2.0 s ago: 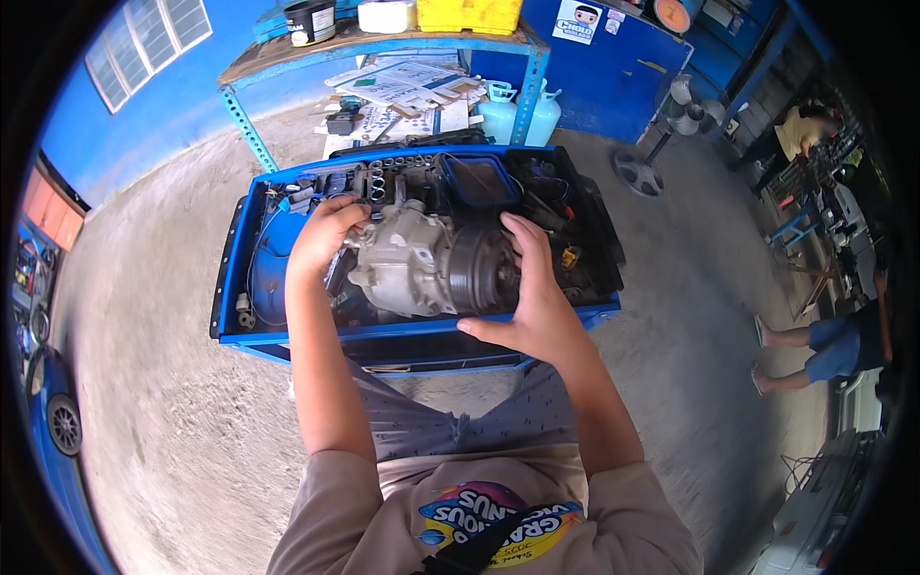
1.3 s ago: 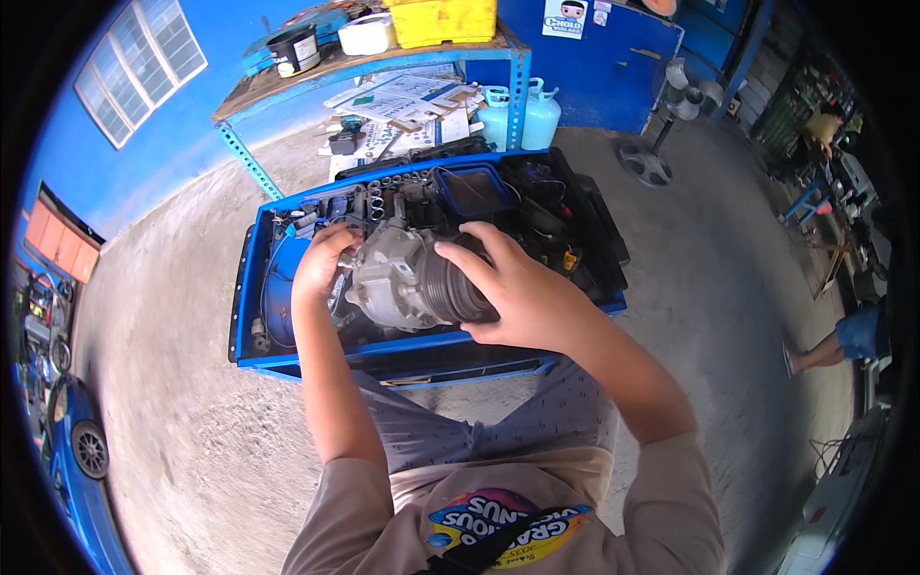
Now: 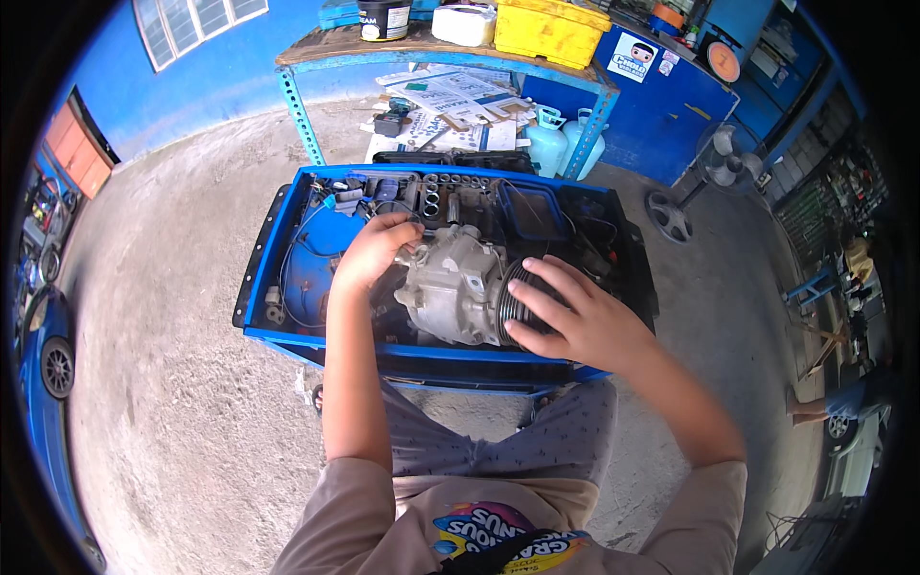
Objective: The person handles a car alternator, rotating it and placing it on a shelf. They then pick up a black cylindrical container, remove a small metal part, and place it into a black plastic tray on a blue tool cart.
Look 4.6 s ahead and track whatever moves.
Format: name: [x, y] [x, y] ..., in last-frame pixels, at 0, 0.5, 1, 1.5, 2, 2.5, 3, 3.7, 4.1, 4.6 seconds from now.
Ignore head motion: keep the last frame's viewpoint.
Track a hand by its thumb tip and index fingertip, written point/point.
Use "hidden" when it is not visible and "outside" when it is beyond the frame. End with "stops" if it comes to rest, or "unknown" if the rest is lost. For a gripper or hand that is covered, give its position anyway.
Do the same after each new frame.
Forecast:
grey metal alternator with black pulley: [474, 289] [480, 292] [476, 292] [474, 294] [473, 293] [474, 293] [473, 295] [468, 308] [445, 316] [434, 345]
left hand: [419, 229]/[423, 238] [418, 231]/[424, 239] [456, 224]/[453, 196] [467, 251]/[460, 235] [466, 248]/[463, 233] [469, 252]/[467, 232] [466, 254]/[475, 214] [484, 244]/[450, 225] [441, 258]/[399, 244] [393, 339]/[334, 296]
right hand: [541, 329]/[511, 322] [545, 305]/[569, 250] [508, 352]/[527, 273] [506, 351]/[522, 271] [504, 348]/[523, 267] [504, 345]/[523, 264] [502, 347]/[524, 267] [502, 372]/[504, 325] [491, 372]/[463, 376] [471, 414]/[439, 416]

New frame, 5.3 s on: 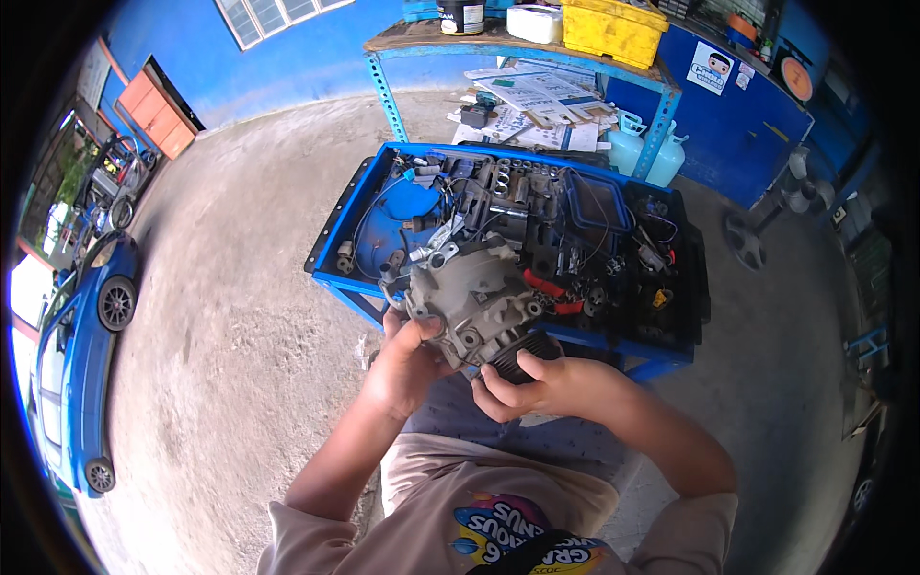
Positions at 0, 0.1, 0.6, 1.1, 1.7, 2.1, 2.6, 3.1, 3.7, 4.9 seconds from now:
grey metal alternator with black pulley: [477, 308] [479, 309] [482, 312] [489, 321] [485, 317] [490, 326] [491, 333] [492, 338] [490, 329] [495, 331]
left hand: [433, 315]/[436, 288] [435, 321]/[428, 292] [440, 331]/[423, 298] [454, 354]/[417, 311] [440, 348]/[412, 307] [463, 373]/[413, 315] [442, 358]/[416, 314] [458, 374]/[419, 310] [455, 357]/[417, 309] [460, 350]/[423, 307]
right hand: [547, 347]/[485, 380] [554, 343]/[492, 382] [515, 379]/[496, 385] [501, 389]/[564, 342] [521, 377]/[527, 345] [502, 402]/[555, 346] [529, 391]/[542, 349] [559, 369]/[508, 368] [521, 396]/[550, 346] [498, 407]/[558, 353]

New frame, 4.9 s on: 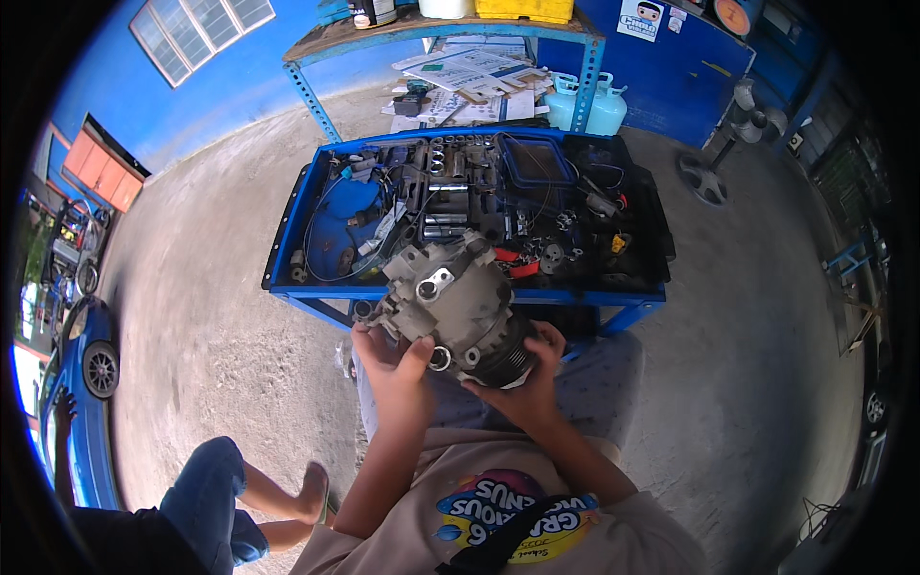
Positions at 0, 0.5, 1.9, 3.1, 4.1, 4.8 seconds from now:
grey metal alternator with black pulley: [456, 312] [450, 305] [451, 256] [450, 256] [458, 246] [491, 223]
left hand: [422, 338]/[379, 304] [417, 327]/[380, 296] [431, 224]/[417, 209] [432, 226]/[418, 211] [389, 226]/[372, 192] [453, 244]/[439, 198]
right hand: [477, 389]/[526, 322] [492, 370]/[502, 318] [482, 331]/[478, 246] [500, 319]/[521, 245] [493, 308]/[523, 227] [524, 269]/[565, 219]

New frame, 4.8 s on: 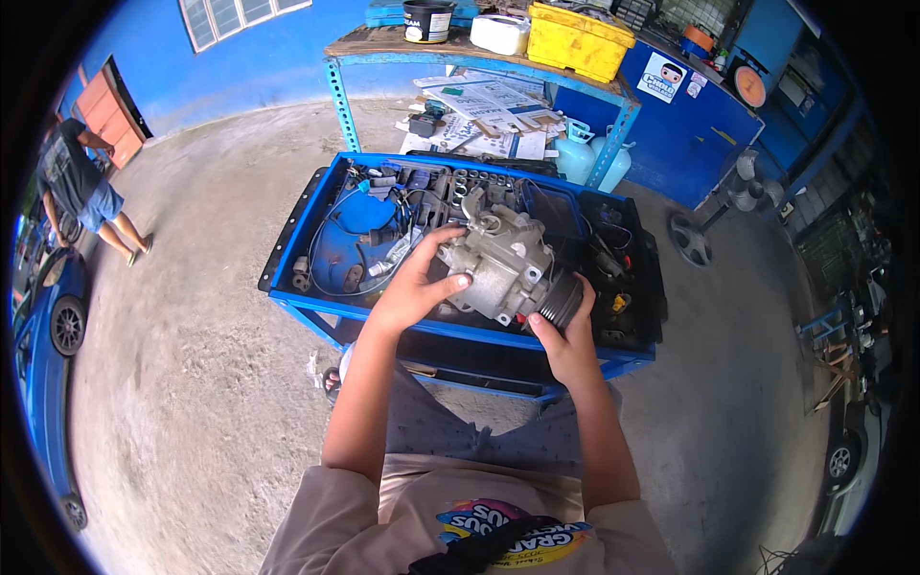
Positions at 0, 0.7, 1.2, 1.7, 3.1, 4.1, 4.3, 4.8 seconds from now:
grey metal alternator with black pulley: [507, 267] [489, 243] [487, 222] [473, 226] [411, 211] [412, 213] [414, 219] [427, 240]
left hand: [470, 282]/[461, 233] [462, 248]/[444, 222] [434, 246]/[395, 211] [493, 230]/[469, 172] [420, 189]/[406, 150] [425, 181]/[411, 144] [424, 189]/[408, 151] [424, 233]/[420, 180]
right hand: [532, 316]/[575, 273] [510, 234]/[547, 226] [505, 174]/[527, 217] [477, 148]/[508, 216] [396, 266]/[451, 189] [394, 265]/[449, 189] [409, 257]/[455, 197] [475, 286]/[504, 264]

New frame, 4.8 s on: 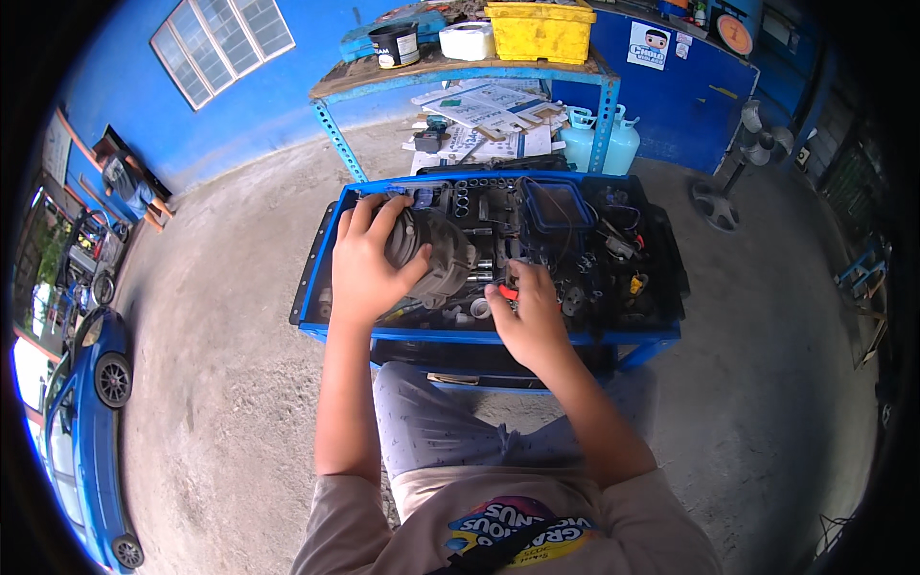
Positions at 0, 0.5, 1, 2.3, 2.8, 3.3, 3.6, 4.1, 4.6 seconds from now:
grey metal alternator with black pulley: [427, 256] [434, 264] [409, 269] [404, 250] [321, 74] [345, 60] [348, 63] [352, 68] [347, 58]
left hand: [424, 250]/[410, 202] [442, 321]/[465, 272] [443, 329]/[360, 276] [413, 321]/[369, 305] [335, 106]/[302, 111] [364, 83]/[324, 77] [363, 88]/[319, 89] [329, 77]/[345, 93] [366, 89]/[328, 81]
right hand: [485, 292]/[512, 266] [450, 255]/[469, 236] [426, 295]/[459, 245] [432, 290]/[452, 244] [341, 84]/[357, 53] [416, 67]/[419, 45] [533, 274]/[536, 238] [585, 308]/[596, 278] [575, 302]/[578, 277]

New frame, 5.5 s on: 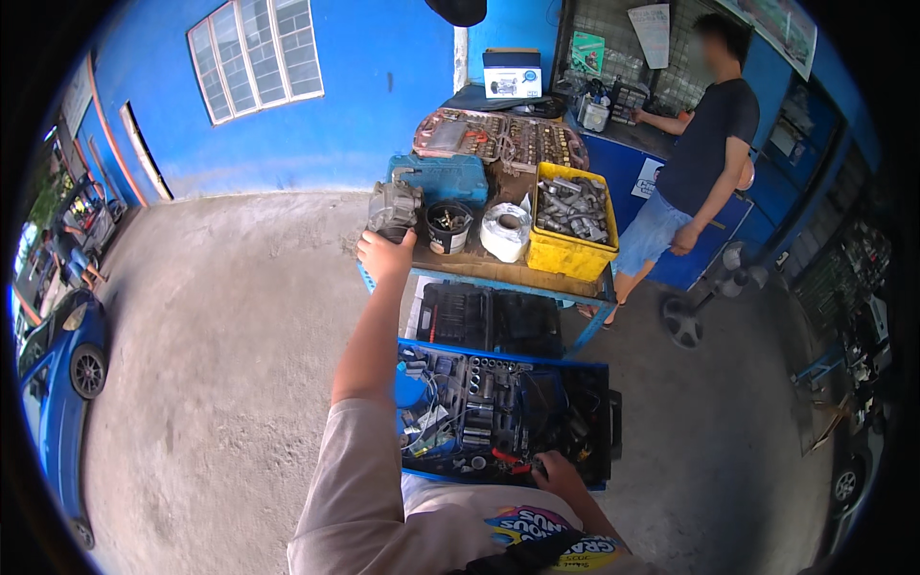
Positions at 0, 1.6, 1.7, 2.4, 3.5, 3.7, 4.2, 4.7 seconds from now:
black round container with white label: [448, 227] [449, 232] [450, 233] [508, 305] [616, 450] [632, 449] [644, 446] [637, 442]
left hand: [412, 236]/[372, 237] [458, 240]/[436, 238] [460, 241]/[437, 239] [503, 331]/[480, 328] [445, 464]/[439, 459] [388, 460]/[382, 454] [369, 482]/[361, 476] [449, 431]/[427, 387]
right hand: [534, 473]/[538, 456] [556, 490]/[565, 475] [556, 490]/[565, 474] [548, 440]/[548, 427] [637, 465]/[624, 451] [655, 462]/[648, 448] [665, 455]/[656, 438] [656, 451]/[649, 435]

